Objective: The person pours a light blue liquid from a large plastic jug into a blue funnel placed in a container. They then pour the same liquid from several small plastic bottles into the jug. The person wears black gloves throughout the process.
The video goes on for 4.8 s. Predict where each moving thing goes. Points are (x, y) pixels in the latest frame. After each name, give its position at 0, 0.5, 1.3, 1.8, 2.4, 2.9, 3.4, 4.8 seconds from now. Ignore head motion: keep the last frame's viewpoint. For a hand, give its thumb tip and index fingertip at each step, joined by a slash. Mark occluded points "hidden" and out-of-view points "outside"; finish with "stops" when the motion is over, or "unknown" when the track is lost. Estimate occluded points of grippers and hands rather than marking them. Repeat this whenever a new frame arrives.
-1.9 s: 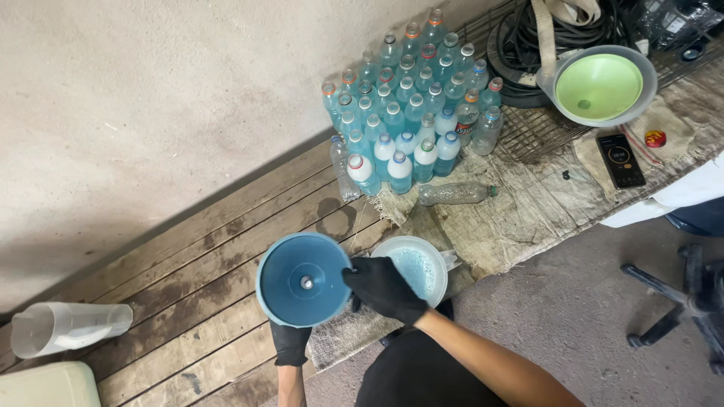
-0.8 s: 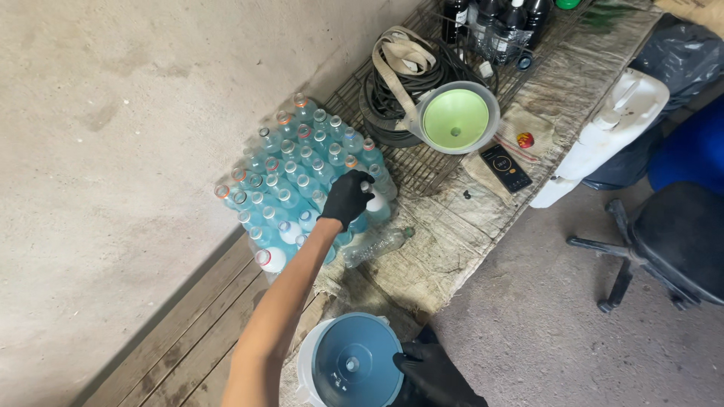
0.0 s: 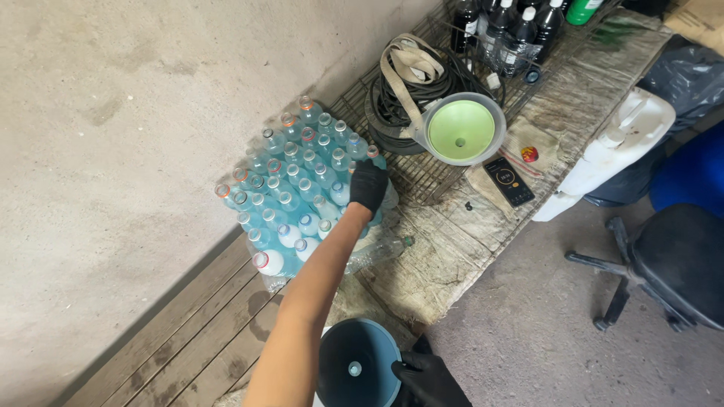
blue funnel: (359, 364) (356, 366) (279, 390) outside outside outside (261, 402) outside
large translucent plastic jug: (320, 367) (320, 367) (320, 367) (320, 367) (320, 367) (319, 380) (273, 376) outside
small clear plastic bottle: (388, 193) (358, 231) outside hidden hidden hidden hidden hidden
left hand: (385, 181)/(383, 176) (342, 241)/(339, 222) outside outside outside/(250, 406) outside outside outside
right hand: (393, 367)/(387, 372) (390, 364)/(384, 369) (309, 384)/(321, 399) outside (369, 321)/(360, 314) (366, 300)/(367, 320) (334, 270)/(332, 274) (201, 334)/(224, 337)

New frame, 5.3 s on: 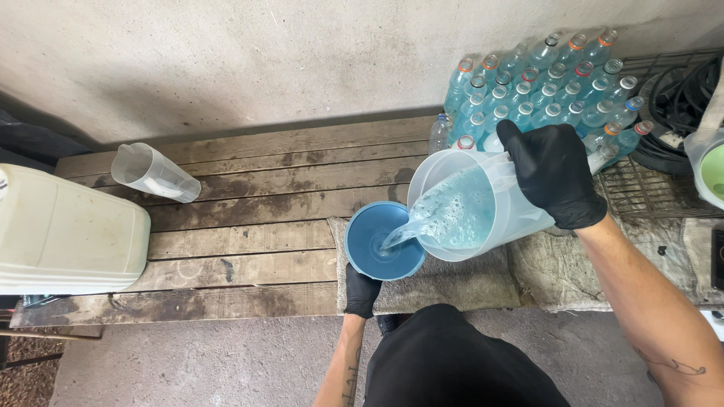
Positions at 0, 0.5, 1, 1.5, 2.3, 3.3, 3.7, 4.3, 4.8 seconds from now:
blue funnel: (385, 241) (384, 240) (383, 239) (384, 239) (384, 240) (380, 243) (378, 248) (375, 246) (495, 266)
large translucent plastic jug: (469, 205) (478, 202) (478, 201) (480, 203) (480, 209) (498, 237) (485, 256) (486, 242) (486, 242)
left hand: (385, 262)/(375, 247) (386, 260)/(372, 242) (385, 262)/(373, 246) (385, 262)/(374, 246) (386, 261)/(377, 246) (390, 261)/(375, 243) (382, 264)/(366, 246) (367, 272)/(356, 250) (413, 225)/(406, 211)
right hand: (503, 127)/(537, 171) (507, 124)/(546, 172) (507, 122)/(548, 171) (507, 122)/(549, 174) (505, 128)/(549, 178) (601, 220)/(563, 234) (560, 246)/(533, 257) (412, 242)/(415, 229) (527, 278)/(520, 267)

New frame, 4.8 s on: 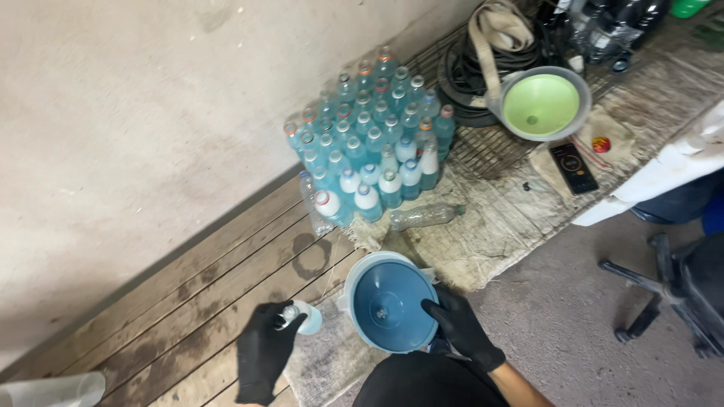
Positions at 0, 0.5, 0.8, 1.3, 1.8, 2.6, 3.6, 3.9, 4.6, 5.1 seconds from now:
blue funnel: (393, 306) (416, 301) (422, 299) (425, 292) (424, 291) (422, 288) (305, 339) (303, 327) (278, 339) (284, 336)
large translucent plastic jug: (364, 283) (364, 283) (364, 283) (364, 283) (364, 283) (364, 283) (364, 283) (364, 283) (393, 278) (364, 266)
small clear plastic bottle: (303, 318) (439, 179) (478, 156) (448, 159) stops
small plastic bottle with red label: (425, 137) (425, 137) (425, 137) (425, 137) (422, 136) (329, 140) hidden hidden hidden hidden
left hand: (301, 318)/(290, 307) (425, 172)/(423, 156) (473, 147)/(473, 134) (442, 151)/(447, 143) (420, 132)/(427, 124) (296, 156)/(287, 134) (309, 360)/(301, 350) (307, 363)/(308, 360) (293, 382)/(289, 376) (306, 356)/(297, 350)
right hand: (421, 303)/(414, 293) (446, 305)/(438, 286) (453, 303)/(444, 292) (456, 303)/(446, 290) (453, 302)/(443, 290) (451, 290)/(440, 277) (323, 342)/(330, 347) (338, 325)/(329, 316) (444, 243)/(423, 256) (418, 211)/(405, 236)

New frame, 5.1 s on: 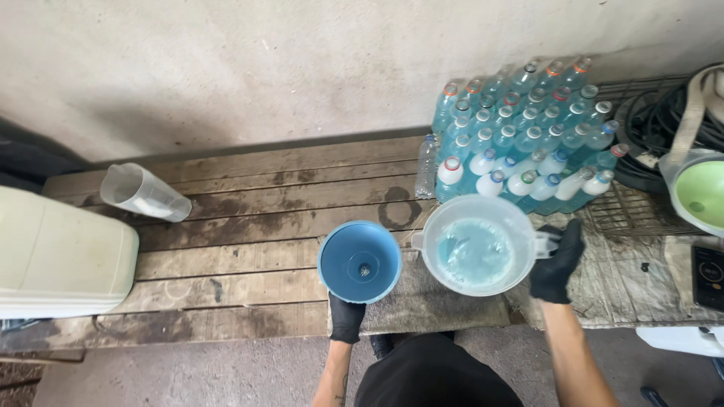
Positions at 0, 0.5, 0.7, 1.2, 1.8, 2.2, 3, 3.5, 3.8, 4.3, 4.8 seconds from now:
large translucent plastic jug: (477, 244) (452, 239) (446, 235) (441, 229) (442, 232) (447, 233) stops
right hand: (576, 223)/(547, 238) (505, 177)/(508, 195) (481, 172)/(503, 200) (458, 174)/(490, 194) (452, 165)/(490, 209) (458, 169)/(501, 208) (455, 166)/(499, 211) (453, 166)/(500, 211) (454, 167)/(499, 211) (451, 165)/(495, 207) (449, 163)/(491, 204)

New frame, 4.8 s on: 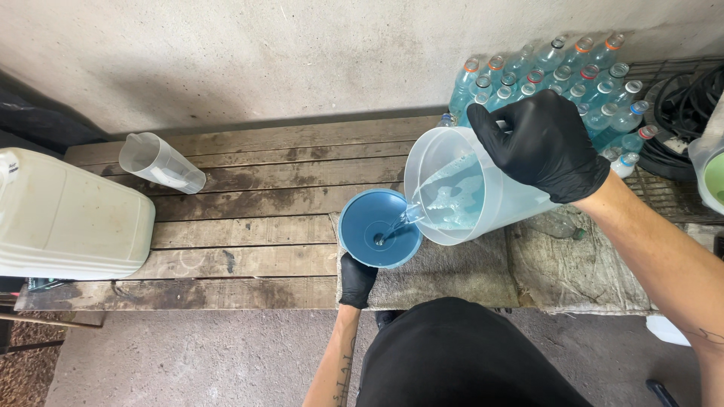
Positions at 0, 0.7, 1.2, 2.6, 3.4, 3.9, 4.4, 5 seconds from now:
blue funnel: (379, 228) (379, 228) (378, 229) (378, 229) (379, 229) (376, 231) (368, 235) (368, 241)
large translucent plastic jug: (468, 185) (467, 185) (468, 187) (468, 186) (469, 184) (473, 201) (466, 256) (475, 250)
right hand: (476, 108)/(518, 151) (471, 109)/(515, 153) (468, 111)/(517, 151) (461, 109)/(507, 153) (466, 106)/(506, 149) (546, 156)/(532, 171) (544, 246)/(517, 251) (431, 247)/(429, 227)

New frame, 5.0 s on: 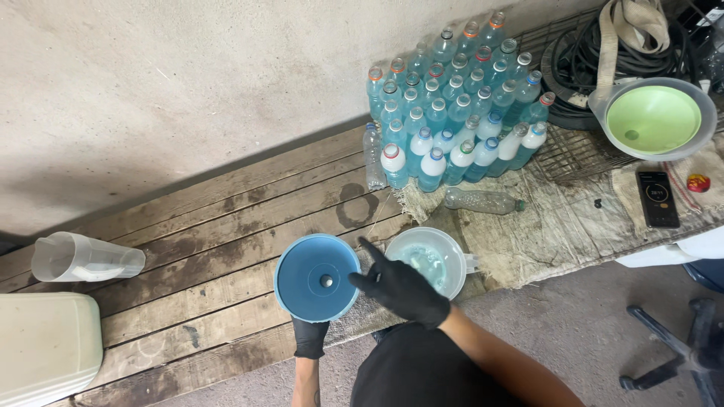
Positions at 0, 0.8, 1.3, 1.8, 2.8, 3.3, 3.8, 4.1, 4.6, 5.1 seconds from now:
blue funnel: (317, 278) (448, 269) (457, 284) (448, 275) (450, 269) (451, 265) (365, 255) (331, 266) (328, 287) (329, 268)
small plastic bottle with red label: hidden (382, 215) (411, 186) stops
clear plastic bottle with green neck ring: (483, 201) (483, 201) (483, 201) (483, 201) (509, 205) (380, 207) hidden hidden hidden hidden
left hand: (331, 289)/(329, 279) (382, 211)/(380, 196) (417, 177)/(417, 160) (448, 174)/(451, 152) (520, 214)/(525, 200) (379, 207)/(373, 193) (346, 275)/(333, 260) (337, 290)/(328, 278) (315, 278)/(319, 267) (319, 280)/(312, 267)
right hand: (365, 280)/(358, 259) (479, 286)/(475, 268) (488, 304)/(484, 283) (478, 295)/(477, 276) unknown

